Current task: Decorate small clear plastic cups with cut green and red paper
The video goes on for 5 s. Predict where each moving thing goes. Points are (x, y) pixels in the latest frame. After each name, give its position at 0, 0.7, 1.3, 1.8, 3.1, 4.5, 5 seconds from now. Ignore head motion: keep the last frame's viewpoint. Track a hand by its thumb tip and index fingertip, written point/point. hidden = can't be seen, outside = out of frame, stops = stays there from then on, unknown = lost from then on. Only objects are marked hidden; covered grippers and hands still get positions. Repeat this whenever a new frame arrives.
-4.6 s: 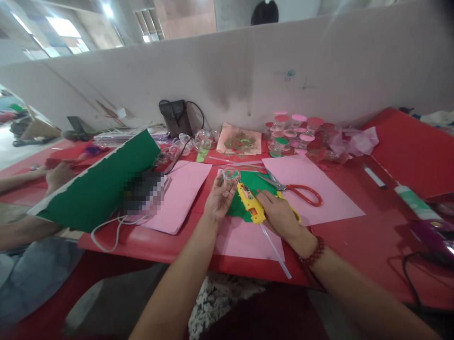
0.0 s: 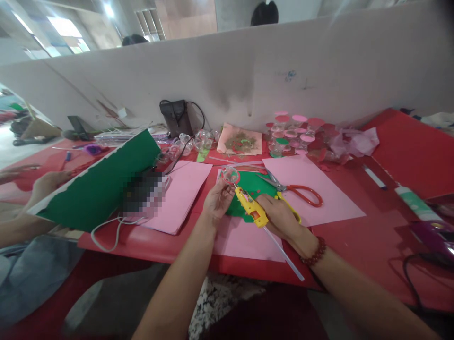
left hand: (225, 178)/(228, 173) (224, 178)/(229, 173) (227, 181)/(228, 181) (223, 180)/(228, 183) (222, 180)/(227, 185) (220, 178)/(222, 183) (223, 180)/(226, 179)

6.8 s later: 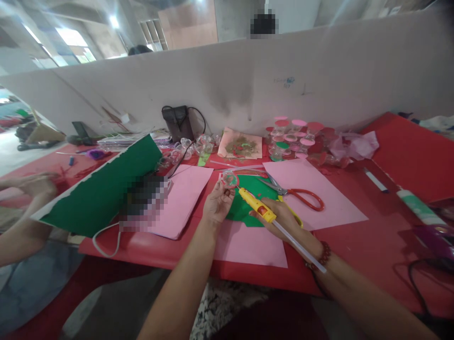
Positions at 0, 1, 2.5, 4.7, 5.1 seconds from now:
small clear plastic cup with red rim: (230, 181) (231, 182) (232, 186) (195, 188) (178, 194)
yellow hot glue gun: (258, 206) (262, 202) (263, 201) (348, 209) (348, 209)
left hand: (225, 184)/(223, 180) (224, 183)/(225, 180) (225, 185)/(230, 182) (197, 184)/(201, 180) (192, 194)/(186, 188)
right hand: (251, 209)/(262, 217) (253, 206)/(265, 214) (254, 207)/(268, 214) (296, 209)/(291, 199) (292, 210)/(293, 198)

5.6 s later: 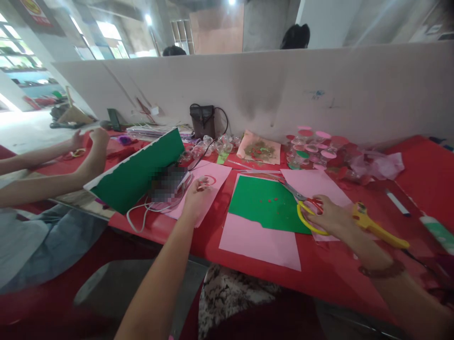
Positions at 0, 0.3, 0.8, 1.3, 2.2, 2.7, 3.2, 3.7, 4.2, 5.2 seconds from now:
small clear plastic cup with red rim: (206, 183) (205, 185) (213, 201) stops
scissors with red and yellow handles: (303, 202) (303, 211) (304, 237) (279, 275) (275, 267) (273, 264) (275, 262) (277, 260) (280, 265) (274, 248)
left hand: (213, 188)/(207, 179) (211, 191)/(206, 185) (208, 201)/(208, 197) (243, 212)/(238, 210) (245, 224)/(235, 206) (244, 223)/(232, 207) (246, 218)/(234, 204) (244, 218)/(230, 200) (246, 220)/(232, 198) (250, 223)/(236, 204)

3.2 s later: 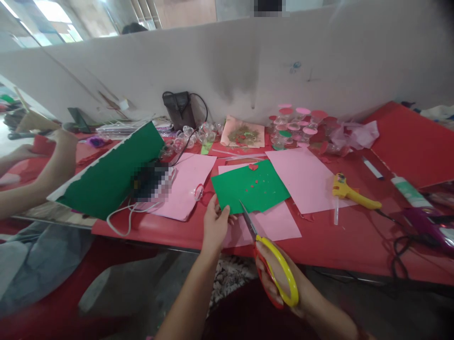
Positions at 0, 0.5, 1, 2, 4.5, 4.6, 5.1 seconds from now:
scissors with red and yellow handles: (261, 242) (263, 240) (266, 244) (260, 229) (243, 185) (243, 185) (265, 198)
green paper sheet: (250, 188) (248, 187) (250, 186) (252, 191) (258, 182) stops
cut green paper piece: hidden hidden hidden hidden (225, 187) (224, 189) (208, 195)
left hand: (232, 205)/(220, 194) (230, 206)/(216, 190) (232, 207)/(217, 187) (235, 209)/(221, 193) (229, 198)/(223, 185) (226, 199)/(220, 186) (201, 202)/(199, 190)

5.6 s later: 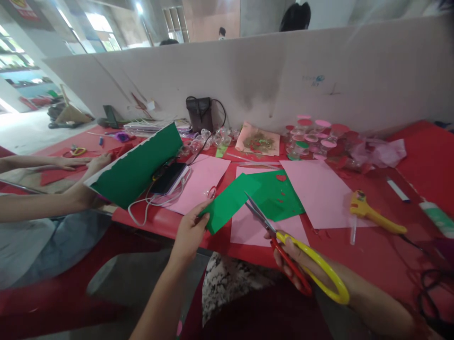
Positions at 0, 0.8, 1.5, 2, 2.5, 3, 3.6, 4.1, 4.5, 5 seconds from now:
small clear plastic cup with red rim: (211, 194) (211, 194) (211, 194) (211, 194) (209, 194) (242, 180) (239, 184) (239, 185) (257, 194) (261, 187)
scissors with red and yellow handles: (281, 238) (288, 227) (289, 218) (294, 197) (299, 197) stops
cut green paper piece: (222, 209) (237, 208) (250, 207) (248, 193) (249, 199) stops
small green paper square: hidden (264, 186) (269, 192) (269, 192) (269, 192) (265, 181) (252, 180) (250, 181) (257, 185) (260, 190)
left hand: (214, 213)/(214, 201) (228, 212)/(229, 200) (238, 211)/(239, 201) (236, 210)/(234, 192) (208, 202)/(212, 186) (252, 189)/(245, 179) (256, 189)/(248, 179) (254, 191)/(246, 180) (251, 187)/(255, 190) (249, 179)/(252, 198)
right hand: (282, 242)/(268, 241) (283, 229)/(274, 230) (281, 218)/(281, 230) (297, 203)/(297, 195) (264, 205)/(275, 196) (278, 179)/(272, 176) (263, 193)/(249, 183) (263, 196)/(250, 183) (257, 197)/(258, 183) (257, 196)/(260, 183)

